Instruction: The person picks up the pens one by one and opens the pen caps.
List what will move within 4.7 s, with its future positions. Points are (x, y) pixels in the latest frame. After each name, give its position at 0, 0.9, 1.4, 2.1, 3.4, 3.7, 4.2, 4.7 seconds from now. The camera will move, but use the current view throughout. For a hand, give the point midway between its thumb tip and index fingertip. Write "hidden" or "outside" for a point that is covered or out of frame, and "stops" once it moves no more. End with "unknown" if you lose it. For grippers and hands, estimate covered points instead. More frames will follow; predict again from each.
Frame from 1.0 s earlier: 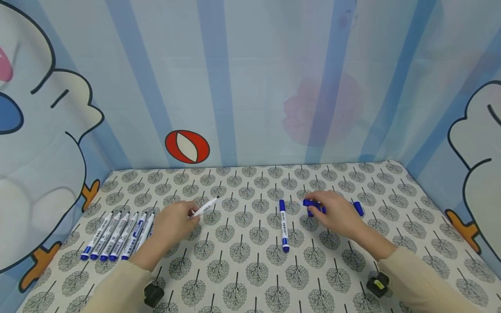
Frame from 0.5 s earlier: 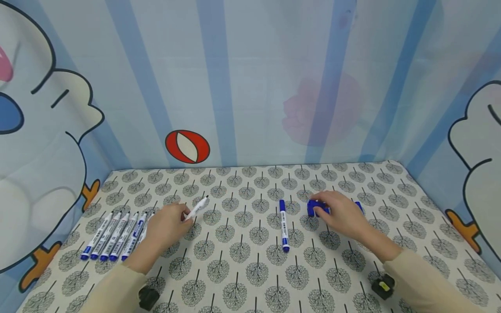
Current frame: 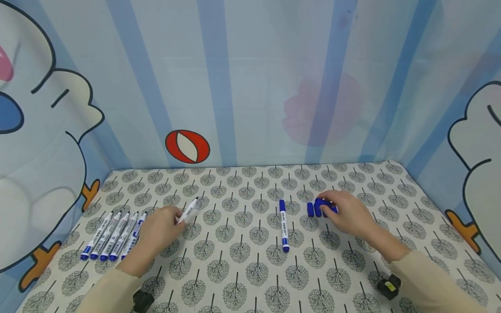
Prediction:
white marker pen with blue end: (184, 217) (172, 225) (167, 229) (165, 232) (165, 226) (164, 229) (163, 232) (161, 236)
blue pen cap: (323, 203) (332, 201) (333, 201) (335, 202) (336, 202) (339, 200) (344, 197) (351, 195)
left hand: (189, 217) (177, 228) (172, 231) (170, 230) (176, 220) (185, 218) (200, 216) (217, 217)
right hand: (314, 200) (322, 198) (322, 198) (324, 199) (325, 199) (328, 197) (334, 196) (342, 193)

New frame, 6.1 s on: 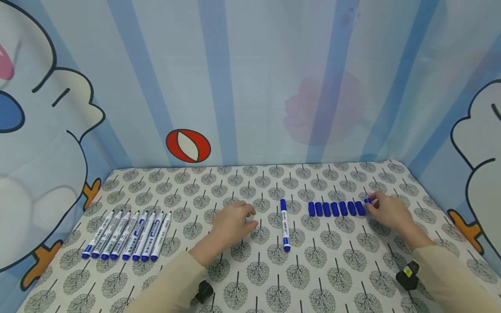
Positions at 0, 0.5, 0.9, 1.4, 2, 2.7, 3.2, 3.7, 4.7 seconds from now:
white marker pen with blue end: (285, 229) (285, 229) (285, 229) (285, 229) (285, 229) (285, 227) (283, 225) (281, 224) (271, 221)
left hand: (255, 214) (264, 217) (266, 219) (274, 220) (282, 221) (284, 223) (280, 226) (278, 226) (270, 219)
right hand: (358, 199) (358, 200) (358, 200) (358, 198) (358, 194) (342, 190) (337, 191) (335, 193) (323, 194)

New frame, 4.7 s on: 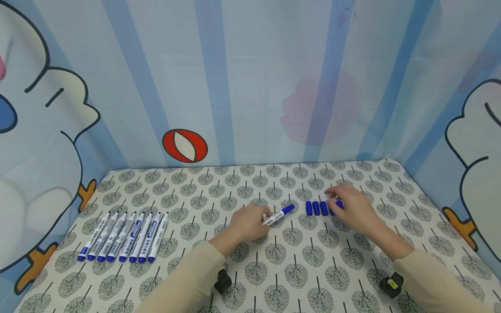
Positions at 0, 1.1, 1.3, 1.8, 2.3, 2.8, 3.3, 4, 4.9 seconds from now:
white marker pen with blue end: (268, 221) (257, 220) (254, 220) (253, 219) (254, 218) (254, 217) (254, 216) (226, 214) (209, 217)
blue pen cap: (288, 209) (279, 214) (278, 214) (278, 216) (279, 215) (280, 213) (279, 214) (302, 209) (311, 207)
left hand: (267, 219) (253, 218) (251, 218) (249, 218) (250, 215) (251, 215) (251, 215) (226, 213) (210, 216)
right hand: (320, 194) (288, 205) (282, 206) (274, 211) (272, 212) (272, 211) (271, 212) (294, 206) (302, 203)

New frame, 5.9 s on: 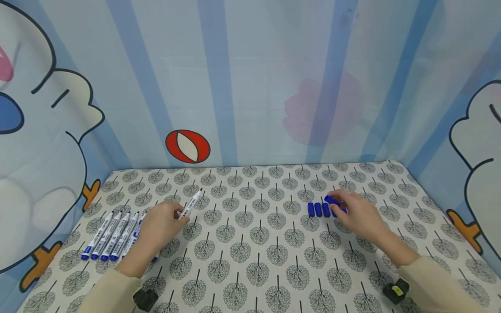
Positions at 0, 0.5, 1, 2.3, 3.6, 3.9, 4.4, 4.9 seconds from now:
white marker pen with blue end: (186, 211) (179, 216) (178, 221) (177, 232) stops
blue pen cap: (332, 201) (341, 199) (346, 200) (347, 201) (361, 198) (370, 196) (377, 199) (378, 202)
left hand: (191, 211) (186, 214) (185, 216) (183, 227) (178, 228) (178, 227) (180, 224) (186, 222)
right hand: (323, 198) (333, 197) (337, 198) (337, 200) (352, 196) (359, 194) (366, 197) (370, 201)

